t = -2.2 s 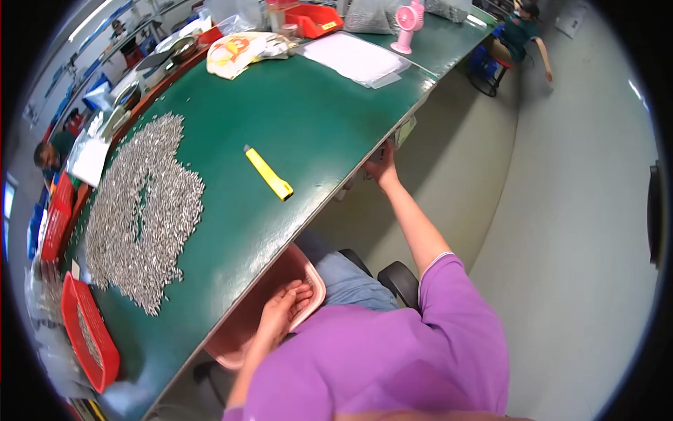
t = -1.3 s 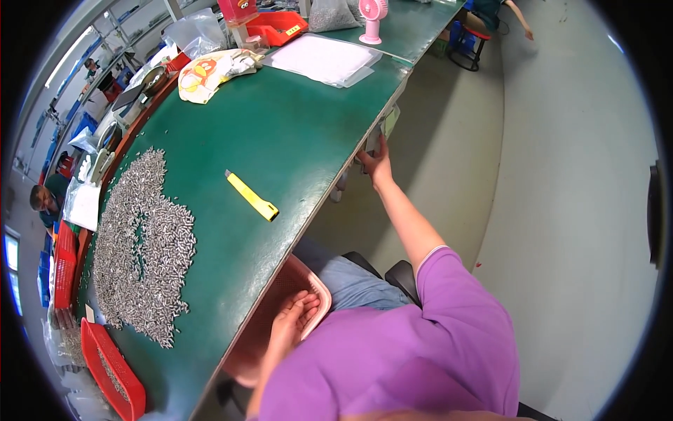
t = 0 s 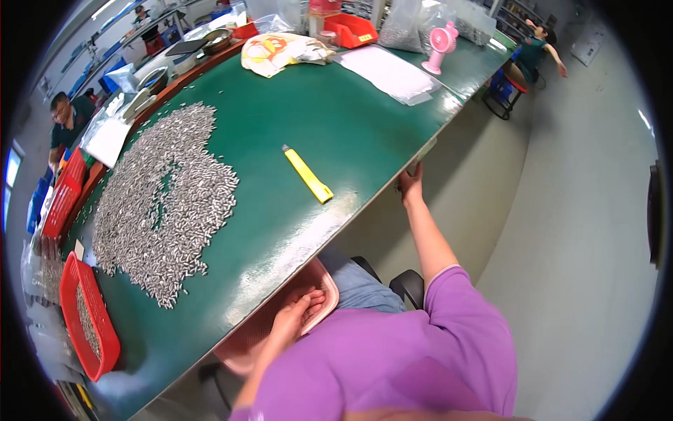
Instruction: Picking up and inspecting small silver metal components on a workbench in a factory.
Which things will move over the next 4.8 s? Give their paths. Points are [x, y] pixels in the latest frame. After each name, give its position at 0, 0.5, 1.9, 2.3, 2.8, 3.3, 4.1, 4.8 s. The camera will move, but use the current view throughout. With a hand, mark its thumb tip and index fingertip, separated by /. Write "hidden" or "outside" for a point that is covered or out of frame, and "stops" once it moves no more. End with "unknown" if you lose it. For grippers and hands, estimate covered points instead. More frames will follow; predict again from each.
pink perforated plastic basket: [279, 314] [268, 329] [260, 335] [265, 334] [270, 330] [266, 327] [271, 307] [280, 303]
left hand: [306, 294]/[312, 287] [300, 294]/[308, 285] [290, 264]/[289, 250] [295, 260]/[286, 245] [294, 265]/[280, 251] [291, 281]/[275, 266] [271, 284]/[262, 265] [286, 306]/[275, 294]
right hand: [398, 165]/[419, 160] [404, 166]/[411, 154] [387, 167]/[385, 156] [384, 172]/[386, 158] [363, 173]/[362, 158] [347, 157]/[345, 144] [377, 150]/[385, 137] [340, 229]/[337, 218]

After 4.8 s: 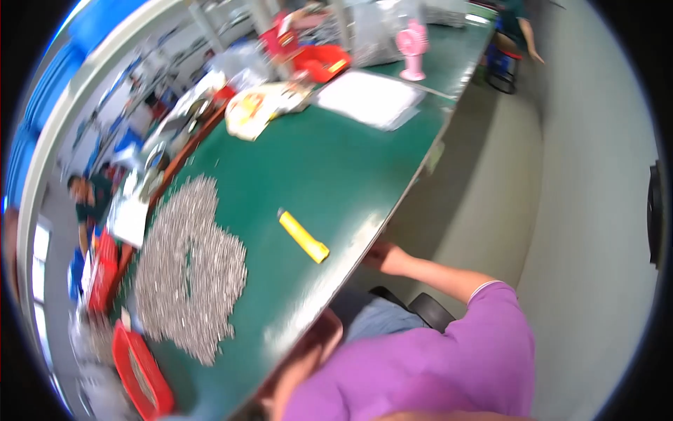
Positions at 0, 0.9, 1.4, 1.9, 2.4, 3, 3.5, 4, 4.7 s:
pink perforated plastic basket: [313, 342] [292, 371] stops
bunch of small silver metal pins: hidden hidden hidden [245, 337] [250, 346] stops
left hand: [319, 343]/[309, 333] [224, 383]/[216, 377] [247, 348]/[219, 333] [221, 347]/[204, 335] [256, 360]/[242, 344] [261, 352]/[227, 326] [258, 357]/[220, 330] [261, 355]/[224, 328] [261, 354]/[226, 329]
right hand: [362, 262]/[358, 252] [351, 344]/[343, 337] [259, 329]/[242, 314] [268, 334]/[245, 323] [264, 342]/[250, 336] [263, 346]/[258, 339] stops

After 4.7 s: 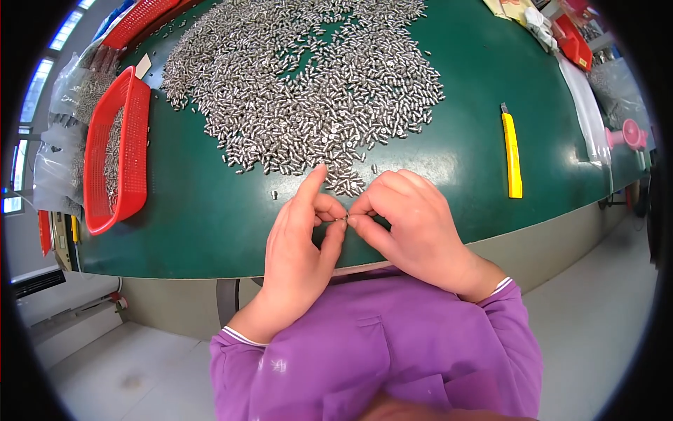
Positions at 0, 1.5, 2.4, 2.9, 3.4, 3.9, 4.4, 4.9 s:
pink perforated plastic basket: [360, 268] [360, 268] [359, 261] [369, 280] stops
bunch of small silver metal pins: hidden hidden hidden hidden [349, 197] [355, 211] [358, 216] [355, 219]
left hand: [335, 225]/[321, 164] [334, 234]/[333, 180] [338, 295]/[345, 281] [328, 323]/[343, 316] [339, 205]/[337, 158] [339, 214]/[340, 166] [338, 222]/[350, 172] [340, 220]/[352, 168]
right hand: [361, 222]/[370, 216] [358, 235]/[364, 226] [402, 282]/[406, 271] [409, 296]/[403, 285] [368, 200]/[371, 190] [370, 213]/[378, 206] [374, 215]/[381, 210] [370, 223]/[373, 213]

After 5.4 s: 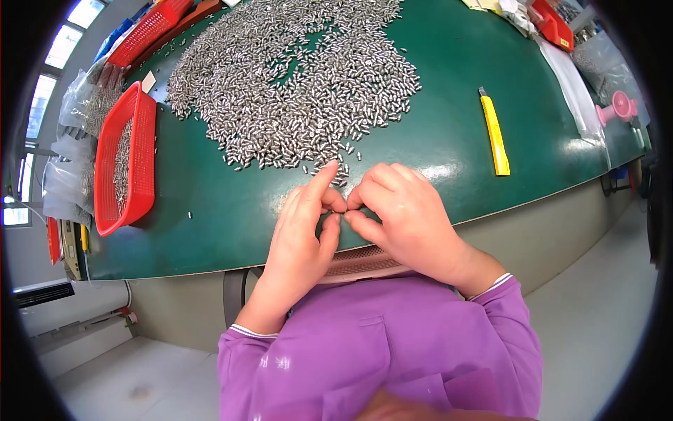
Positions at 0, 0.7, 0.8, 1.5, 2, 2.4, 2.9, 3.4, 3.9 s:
bunch of small silver metal pins: [343, 213] [337, 206] [336, 206] [340, 208] [340, 210] [341, 213] [356, 250] hidden hidden
left hand: [331, 216]/[335, 162] [328, 215]/[323, 154] [327, 214]/[321, 153] [331, 213]/[326, 155] [333, 215]/[327, 153] [331, 219]/[328, 157] [345, 257]/[356, 195] [333, 196]/[329, 143] [333, 197]/[335, 154]
right hand: [357, 212]/[364, 207] [356, 209]/[358, 203] [356, 209]/[358, 203] [354, 209]/[359, 202] [355, 213]/[362, 207] [360, 215]/[365, 211] [375, 240]/[371, 237] [354, 193]/[354, 183] [357, 192]/[365, 184]

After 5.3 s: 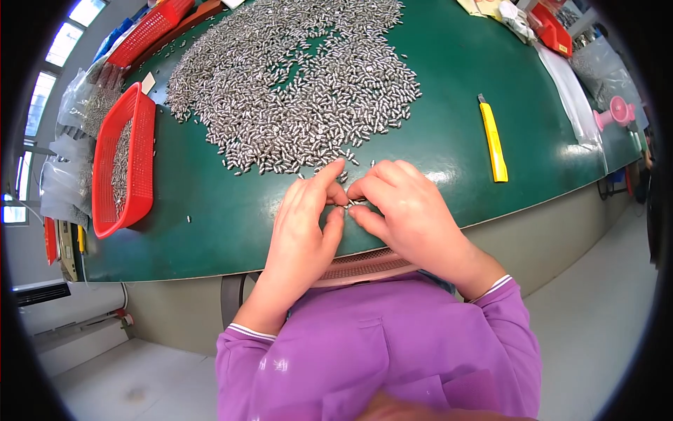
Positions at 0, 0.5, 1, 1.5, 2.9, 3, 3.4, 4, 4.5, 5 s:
left hand: [333, 210]/[340, 161] [327, 211]/[331, 161] [336, 214]/[333, 159] [336, 213]/[328, 153] [333, 214]/[322, 157] [331, 213]/[320, 156] [335, 211]/[323, 157] stops
right hand: [362, 209]/[363, 199] [365, 208]/[358, 200] [367, 205]/[359, 198] [366, 204]/[366, 199] [368, 209]/[365, 192] [367, 210]/[365, 194] [357, 210]/[357, 202] [360, 213]/[364, 204] [359, 214]/[358, 201] [365, 216]/[353, 190]

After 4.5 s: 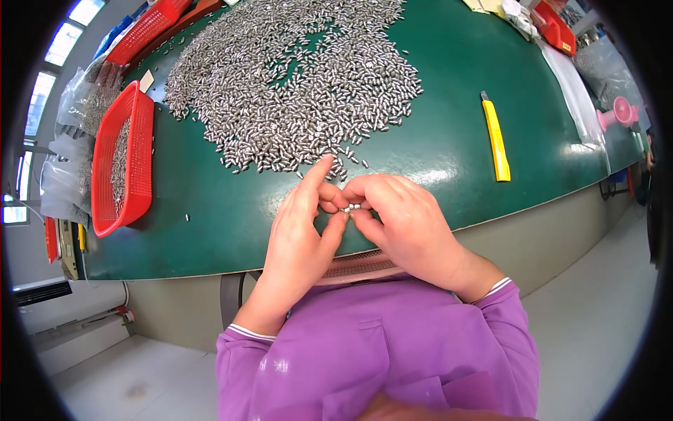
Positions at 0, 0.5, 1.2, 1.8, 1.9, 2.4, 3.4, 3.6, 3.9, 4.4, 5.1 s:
pink perforated plastic basket: [363, 266] [363, 266] [363, 266] [349, 254] [350, 251] [375, 244] [373, 229] [363, 237] [367, 267] stops
left hand: [338, 217]/[331, 156] [333, 218]/[326, 157] [350, 273]/[367, 218] [350, 284]/[362, 267] [349, 285]/[363, 269] [357, 300]/[364, 281] [303, 197]/[297, 179] [290, 213]/[283, 199] [268, 271]/[276, 260] [240, 199]/[218, 179] [213, 201]/[165, 195]
right hand: [359, 213]/[358, 199] [365, 214]/[353, 188] [385, 262]/[365, 248] [404, 250]/[398, 236] [402, 238]/[401, 221] [440, 182]/[443, 165] [423, 247]/[436, 222] [416, 254]/[424, 230] [442, 287]/[438, 273] [382, 183]/[394, 124] [386, 177]/[390, 126]

